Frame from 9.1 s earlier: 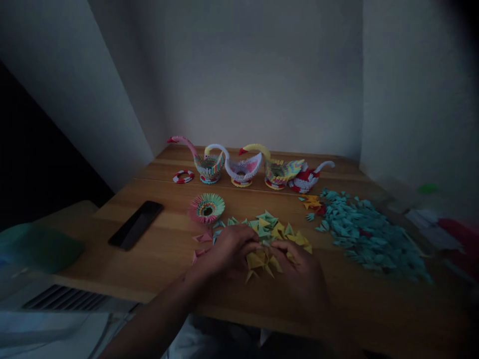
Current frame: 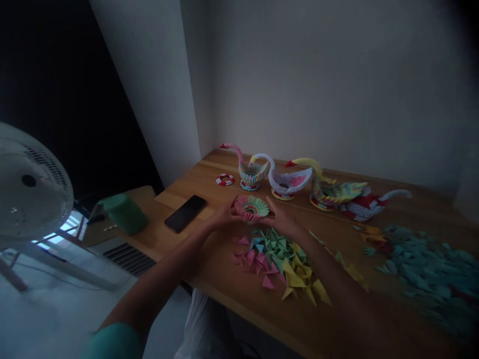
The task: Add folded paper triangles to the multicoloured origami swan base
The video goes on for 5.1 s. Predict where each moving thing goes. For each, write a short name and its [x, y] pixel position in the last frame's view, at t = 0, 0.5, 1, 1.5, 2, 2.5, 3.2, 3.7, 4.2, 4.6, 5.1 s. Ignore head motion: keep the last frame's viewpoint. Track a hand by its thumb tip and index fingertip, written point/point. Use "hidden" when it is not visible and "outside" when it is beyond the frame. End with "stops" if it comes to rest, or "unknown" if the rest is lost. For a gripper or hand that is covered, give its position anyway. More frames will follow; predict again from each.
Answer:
pink and green origami swan base: [251, 207] [284, 210] [272, 215] [274, 221] [275, 219] [276, 217] [274, 214] [275, 214] [275, 216] [271, 213] [275, 215]
left hand: [249, 218]/[243, 196] [267, 197]/[283, 199] [259, 206]/[273, 206] [268, 214]/[271, 206] [272, 218]/[268, 202] [284, 238]/[266, 200] [281, 235]/[267, 199] [281, 236]/[271, 200] [269, 217]/[267, 199] [274, 222]/[266, 198] [282, 233]/[267, 200]
right hand: [259, 219]/[265, 195] [302, 217]/[300, 207] [298, 227]/[302, 209] [288, 237]/[285, 226] [287, 230]/[284, 228] [288, 224]/[283, 216] [284, 220]/[281, 219] [286, 219]/[280, 213] [286, 225]/[285, 220] [281, 228]/[282, 217] [285, 221]/[280, 220]

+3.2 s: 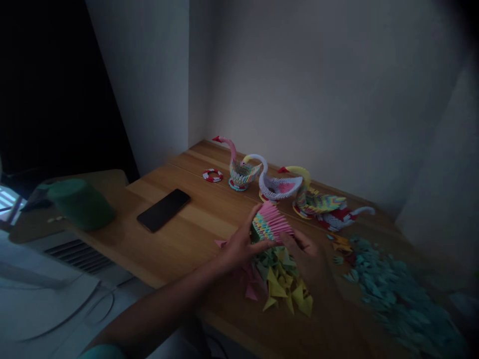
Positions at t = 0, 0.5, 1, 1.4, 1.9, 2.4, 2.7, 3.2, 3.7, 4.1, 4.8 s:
pink and green origami swan base: [270, 223] [272, 224] [271, 226] [267, 222] [270, 224] [278, 221] [271, 225] [272, 228] [270, 228] [258, 214] [245, 205]
left hand: [275, 246]/[261, 205] [273, 247]/[268, 208] [266, 227]/[261, 204] [269, 233]/[259, 203] [274, 243]/[261, 205] [269, 236]/[260, 204] [271, 235]/[265, 207] [278, 249]/[264, 207] [273, 248]/[268, 208] [264, 227]/[247, 195] [230, 195]/[246, 195]
right hand: [279, 231]/[273, 227] [283, 231]/[274, 222] [280, 236]/[277, 229] [275, 238]/[274, 225] [280, 232]/[271, 228] [289, 231]/[284, 223] [280, 238]/[274, 230] [280, 238]/[274, 226] [277, 236]/[274, 221] [307, 232]/[295, 215] [256, 281]/[250, 278]

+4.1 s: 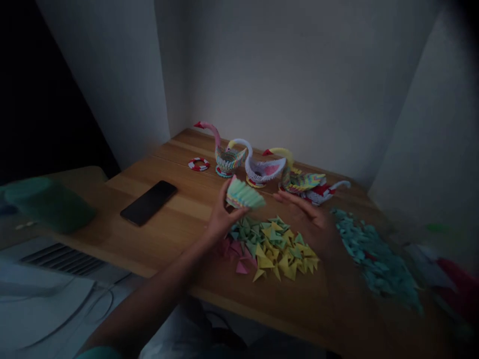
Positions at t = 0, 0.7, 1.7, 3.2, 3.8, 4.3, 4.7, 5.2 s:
pink and green origami swan base: [243, 195] [231, 189] [246, 202] [257, 217] stops
pink folded paper triangle: hidden hidden [293, 213] [278, 219] stops
left hand: [249, 208]/[232, 180] [215, 181]/[232, 180] [243, 201]/[238, 188] [260, 229]/[251, 196] stops
right hand: [288, 206]/[278, 193] [246, 257]/[241, 255] [296, 212]/[295, 212] [285, 218]/[281, 216] [284, 218]/[280, 216] [286, 216]/[285, 215] [285, 218]/[282, 217] [283, 218]/[278, 219]

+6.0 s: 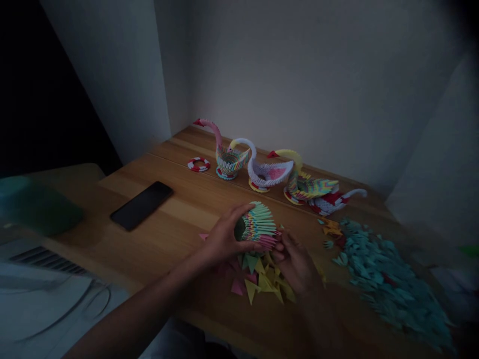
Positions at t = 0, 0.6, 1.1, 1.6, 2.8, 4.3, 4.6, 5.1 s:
pink and green origami swan base: [258, 227] [257, 226] [257, 225] [259, 224] [238, 202] [243, 211] [245, 214] [245, 220]
pink folded paper triangle: hidden hidden hidden hidden hidden [283, 223] [290, 219] [298, 220]
left hand: [260, 247]/[255, 206] [260, 247]/[255, 206] [259, 246]/[256, 206] [260, 243]/[256, 205] [230, 200]/[225, 184] [235, 203]/[230, 190] [238, 206]/[233, 193] [243, 212]/[236, 195]
right hand: [283, 233]/[279, 233] [282, 233]/[277, 233] [276, 233]/[273, 235] [275, 233]/[273, 234] [279, 226]/[272, 219] [293, 223]/[280, 218] [296, 223]/[287, 216] [305, 225]/[293, 219]

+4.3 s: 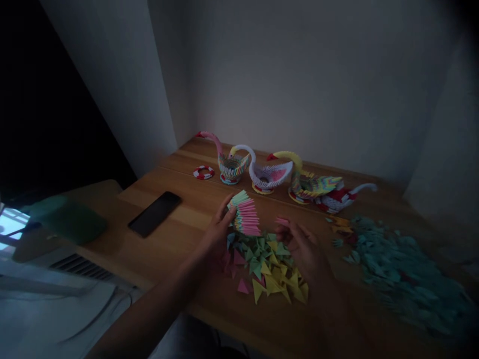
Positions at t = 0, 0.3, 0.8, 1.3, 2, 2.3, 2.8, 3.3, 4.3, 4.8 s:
pink and green origami swan base: [244, 213] [246, 217] [247, 222] [246, 222] [255, 229] [252, 228] [270, 215] [264, 222] [268, 227] [268, 245]
pink folded paper triangle: [282, 222] [288, 218] [296, 219] [299, 221] [291, 218] [301, 221] [322, 226] [297, 222] [291, 230] [296, 228]
left hand: [235, 207]/[231, 195] [238, 209]/[235, 197] [243, 214]/[238, 199] [242, 216]/[239, 200] [248, 221]/[248, 205] [248, 221]/[246, 204] [266, 212]/[262, 192] [263, 225]/[258, 196] [268, 234]/[268, 204] [266, 247]/[274, 217]
right hand: [290, 222]/[279, 218] [294, 221]/[286, 216] [301, 223]/[292, 218] [307, 218]/[299, 216] [290, 218]/[293, 211] [305, 224]/[306, 214] [328, 228]/[325, 218] [299, 222]/[296, 224] [294, 227]/[289, 231] [300, 226]/[296, 229]

